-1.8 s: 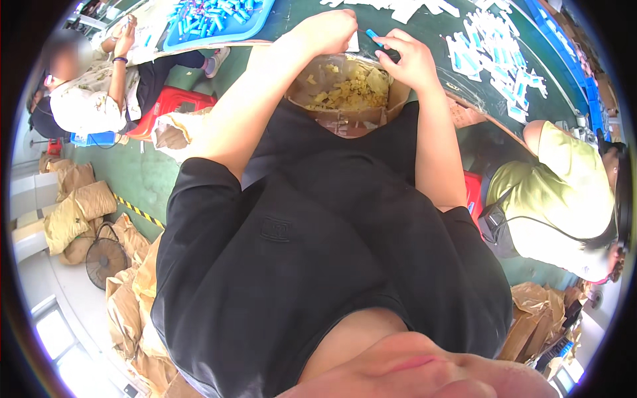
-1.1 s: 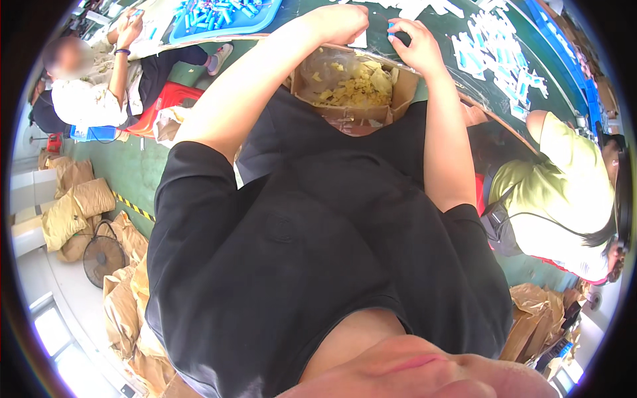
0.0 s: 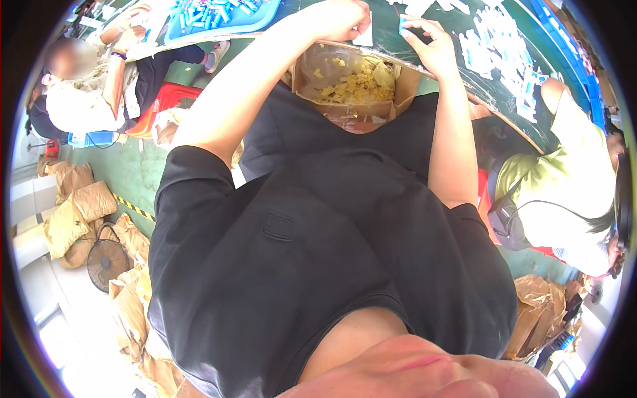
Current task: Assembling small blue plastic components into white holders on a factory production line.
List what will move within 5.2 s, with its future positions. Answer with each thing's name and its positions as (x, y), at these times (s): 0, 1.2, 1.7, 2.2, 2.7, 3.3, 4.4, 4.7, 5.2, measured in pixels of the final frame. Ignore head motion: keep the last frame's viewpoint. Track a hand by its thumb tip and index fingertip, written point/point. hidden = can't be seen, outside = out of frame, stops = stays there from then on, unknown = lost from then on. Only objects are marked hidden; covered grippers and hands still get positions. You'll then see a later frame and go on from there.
small blue cylinder with wires: (402, 25) (360, 27) (373, 33) (450, 39) hidden hidden hidden hidden hidden
white plastic holder: (364, 34) (356, 26) (369, 30) (448, 40) hidden hidden hidden hidden hidden
small blue cylinder with wires: hidden hidden hidden hidden hidden outside (403, 45) stops
left hand: (353, 33)/(352, 32) (322, 44)/(322, 49) (335, 90)/(334, 84) (352, 2)/outside (373, 2)/outside outside (359, 32)/(353, 29) (353, 30)/(357, 27) (353, 26)/(355, 25)
right hand: (404, 33)/(403, 25) (366, 37)/(362, 27) (375, 45)/(376, 32) (433, 31)/(436, 26) outside outside (406, 36)/(408, 31) (400, 50)/(402, 31) (400, 51)/(402, 34)

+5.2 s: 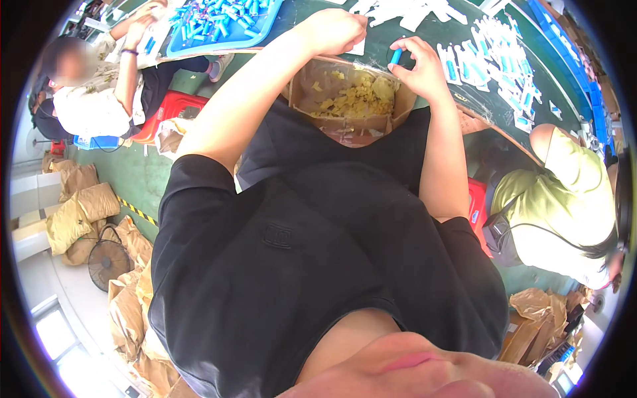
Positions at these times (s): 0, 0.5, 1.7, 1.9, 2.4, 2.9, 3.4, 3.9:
small blue cylinder with wires: (396, 57) (397, 54) (398, 51) (398, 51) (400, 31) (361, 41) (349, 45) (380, 57)
white plastic holder: (358, 44) (356, 42) (355, 44) (355, 44) (359, 38) (354, 41) (346, 42) (377, 47)
left hand: (347, 41)/(348, 39) (346, 41)/(347, 39) (348, 38)/(349, 36) (348, 39)/(349, 36) (353, 17)/(351, 21) (300, 77)/(308, 84) (337, 96)/(337, 97) (333, 102)/(335, 98)
right hand: (394, 64)/(396, 47) (392, 63)/(396, 47) (393, 59)/(398, 44) (393, 59)/(398, 43) (394, 37)/(406, 20) (361, 49)/(357, 35) (351, 57)/(346, 42) (378, 67)/(379, 52)

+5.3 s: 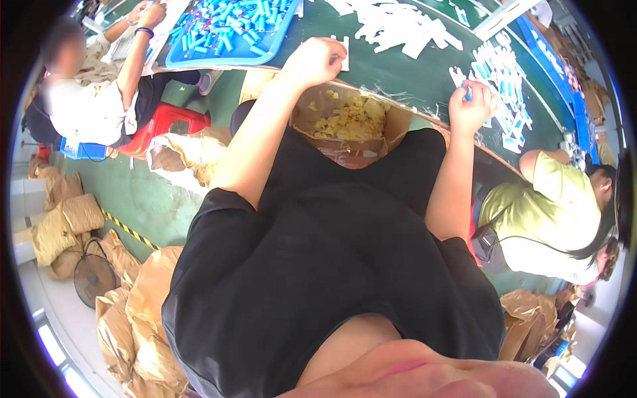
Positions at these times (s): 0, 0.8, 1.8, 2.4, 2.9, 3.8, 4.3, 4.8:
small blue cylinder with wires: hidden hidden (391, 58) (395, 77) (345, 55) (457, 97) hidden hidden
white plastic holder: (341, 54) hidden (348, 63) (345, 58) (340, 58) (454, 89) hidden hidden
left hand: (338, 58)/(343, 57) (376, 56)/(374, 39) (345, 54)/(344, 47) (332, 39)/(331, 39) (303, 30)/(300, 29) (341, 117)/(346, 120) (381, 127)/(391, 135) (403, 52)/(408, 29)
right hand: (464, 89)/(464, 84) (271, 44)/(282, 32) (398, 60)/(392, 52) (393, 81)/(391, 69) (356, 66)/(342, 52) (446, 99)/(451, 87) (414, 97)/(419, 79) (334, 51)/(321, 38)

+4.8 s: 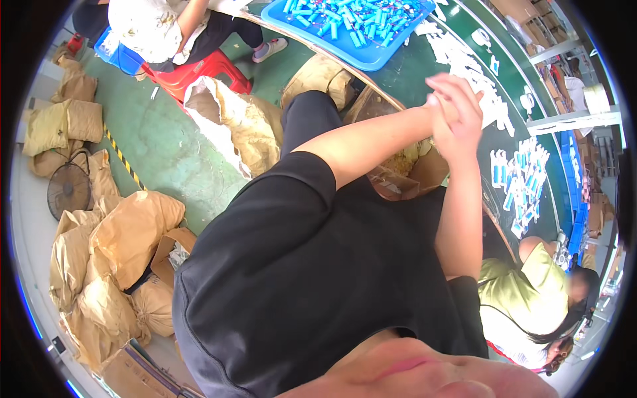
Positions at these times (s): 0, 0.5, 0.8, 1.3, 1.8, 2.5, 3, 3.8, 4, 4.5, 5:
small blue cylinder with wires: hidden hidden (350, 39) (367, 35) (393, 24) (486, 114) (472, 141) (451, 120) (441, 124) (439, 127) (535, 180)
white plastic holder: hidden hidden hidden (463, 121) (459, 121) (451, 124) (440, 122) (440, 124) (437, 124) (438, 124) (535, 174)
left hand: (464, 114)/(477, 97) (462, 118)/(460, 114) (464, 123)/(463, 118) (452, 118)/(463, 119) (449, 118)/(461, 117) (449, 124)/(450, 121) (429, 118)/(432, 119) (447, 106)/(445, 101) (416, 88)/(413, 86) (367, 139)/(366, 137) (374, 152)/(380, 144)
right hand: (433, 98)/(431, 83) (347, 46)/(353, 38) (350, 48)/(358, 41) (374, 36)/(375, 31) (407, 24)/(399, 24) (493, 120)/(486, 120) (468, 146)/(476, 141) (442, 128)/(450, 115) (435, 133)/(442, 122) (427, 140)/(435, 128) (531, 168)/(541, 173)

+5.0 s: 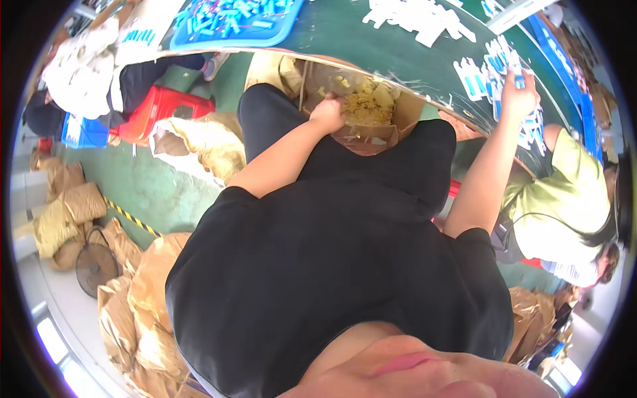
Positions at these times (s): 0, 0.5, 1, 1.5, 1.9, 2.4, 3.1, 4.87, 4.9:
small blue cylinder with wires: hidden hidden (269, 14) (292, 9) (431, 59) (421, 60) (414, 50) (496, 81) (488, 76)
white plastic holder: hidden hidden hidden hidden (393, 54) (385, 57) (385, 49) (496, 83) (488, 78)
left hand: (342, 114)/(345, 104) (374, 38)/(373, 33) (383, 17)/(370, 1) (393, 47)/(386, 40) (388, 45)/(388, 42) (374, 52)/(376, 51) (376, 39)/(374, 38) (383, 28)/(380, 15) (385, 28)/(381, 18)
right hand: (509, 69)/(523, 70) (405, 47)/(401, 40) (278, 15)/(271, 10) (301, 16)/(296, 5) (427, 62)/(432, 52) (422, 72)/(419, 48) (411, 60)/(414, 45) (482, 71)/(496, 63) (479, 71)/(493, 63)

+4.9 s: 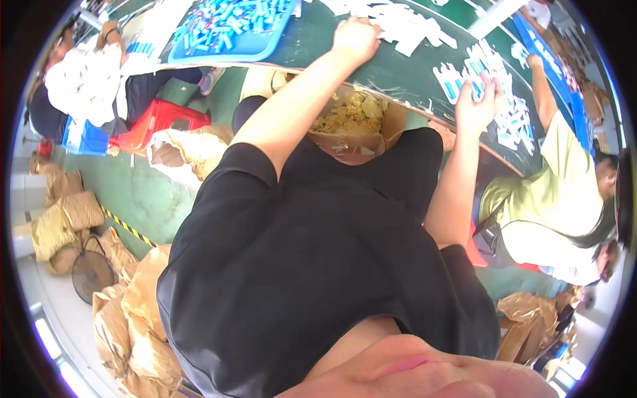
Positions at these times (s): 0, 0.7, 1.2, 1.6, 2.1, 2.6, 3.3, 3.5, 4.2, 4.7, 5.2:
small blue cylinder with wires: hidden hidden (244, 41) (257, 18) (299, 6) (384, 46) (381, 62) (385, 56) (355, 60) (433, 68) hidden
white plastic holder: hidden (358, 61) (356, 62) (354, 62) (351, 63) (351, 63) (353, 66) (351, 61) (352, 58) (434, 63) hidden
left hand: (377, 42)/(374, 32) (338, 57)/(346, 53) (354, 59)/(348, 45) (351, 65)/(343, 56) (346, 72)/(350, 62) (341, 69)/(345, 65) (347, 62)/(349, 60) (346, 56)/(350, 50) (328, 112)/(327, 114) (354, 124)/(357, 124) (382, 45)/(386, 35)
right hand: (467, 81)/(482, 73) (339, 44)/(332, 33) (246, 46)/(235, 37) (257, 24)/(252, 12) (292, 13)/(299, 2) (383, 50)/(382, 41) (382, 65)/(381, 58) (383, 64)/(383, 53) (359, 71)/(354, 60) (422, 76)/(434, 63) (383, 47)/(389, 26)

